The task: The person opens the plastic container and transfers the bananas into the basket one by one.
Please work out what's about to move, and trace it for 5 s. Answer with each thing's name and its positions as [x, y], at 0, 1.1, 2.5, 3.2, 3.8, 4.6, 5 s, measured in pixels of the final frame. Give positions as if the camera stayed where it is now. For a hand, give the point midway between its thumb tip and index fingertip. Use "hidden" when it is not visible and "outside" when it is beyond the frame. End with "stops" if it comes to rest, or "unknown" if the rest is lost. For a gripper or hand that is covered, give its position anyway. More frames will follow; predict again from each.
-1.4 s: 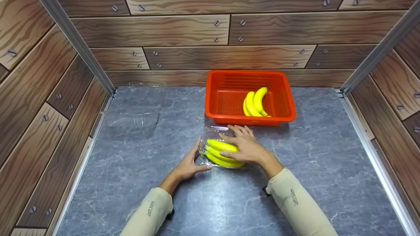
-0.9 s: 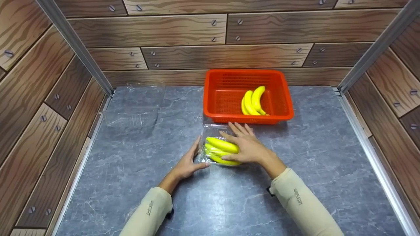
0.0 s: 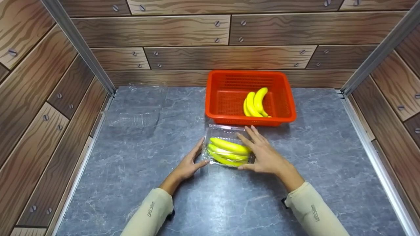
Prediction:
left hand: [213, 151] [213, 152] [215, 157] [214, 160] [213, 156] stops
right hand: [243, 153] [259, 120] [268, 126] [264, 123] [262, 123] [261, 125] [261, 127]

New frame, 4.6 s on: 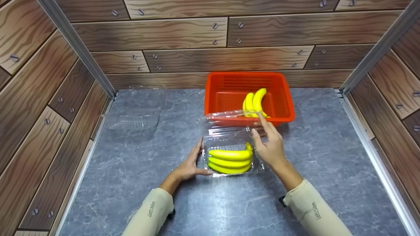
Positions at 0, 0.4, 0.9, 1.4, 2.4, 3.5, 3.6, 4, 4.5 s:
right hand: [260, 125] [260, 127] [241, 146] [231, 160] stops

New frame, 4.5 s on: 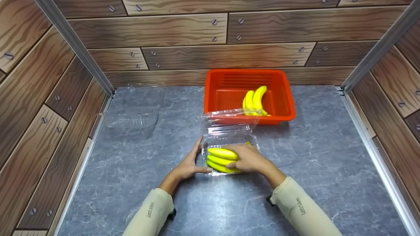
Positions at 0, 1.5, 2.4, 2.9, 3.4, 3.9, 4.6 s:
bunch of three yellow bananas: [227, 160] [232, 150] [249, 138] [254, 133] [263, 125] [269, 119] [282, 107]
right hand: [230, 160] [239, 149] [255, 140] [260, 135] [269, 126] [275, 121] [288, 110]

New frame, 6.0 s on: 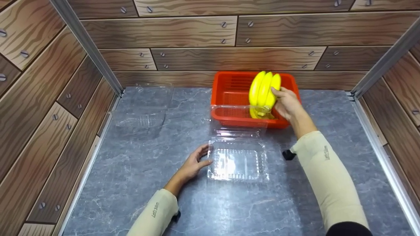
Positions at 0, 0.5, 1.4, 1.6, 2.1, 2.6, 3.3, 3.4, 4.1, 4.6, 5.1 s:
clear plastic clamshell container: [238, 146] [238, 146] [237, 146] [238, 146] [237, 146] [238, 146] [237, 146] [236, 146] [226, 146] [202, 144] [189, 141]
bunch of three yellow bananas: [264, 94] [250, 99] [244, 103] stops
left hand: [217, 155] [217, 154] [217, 154] [217, 154] [216, 154] [216, 152] [217, 153] [217, 153] [207, 153] [185, 152] [174, 148]
right hand: [274, 91] [260, 97] [261, 102] [264, 100] [286, 106] [274, 144] [252, 165] [253, 165] [251, 155] [230, 153] [217, 149]

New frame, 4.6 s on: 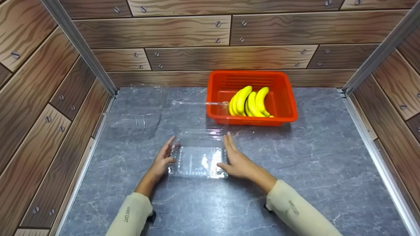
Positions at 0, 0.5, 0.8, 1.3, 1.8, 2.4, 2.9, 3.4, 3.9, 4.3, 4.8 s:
clear plastic clamshell container: [199, 143] [186, 140] [181, 137] [181, 135] [184, 135] [183, 134] [183, 134] [185, 129] [185, 124] [185, 120] [186, 116]
left hand: [182, 151] [171, 148] [166, 146] [164, 144] [165, 143] [165, 142] [163, 141] [168, 142] [173, 146] [173, 142] [174, 138]
right hand: [227, 151] [214, 147] [209, 145] [206, 143] [209, 144] [209, 154] [209, 153] [209, 149] [209, 143] [209, 137] [209, 134]

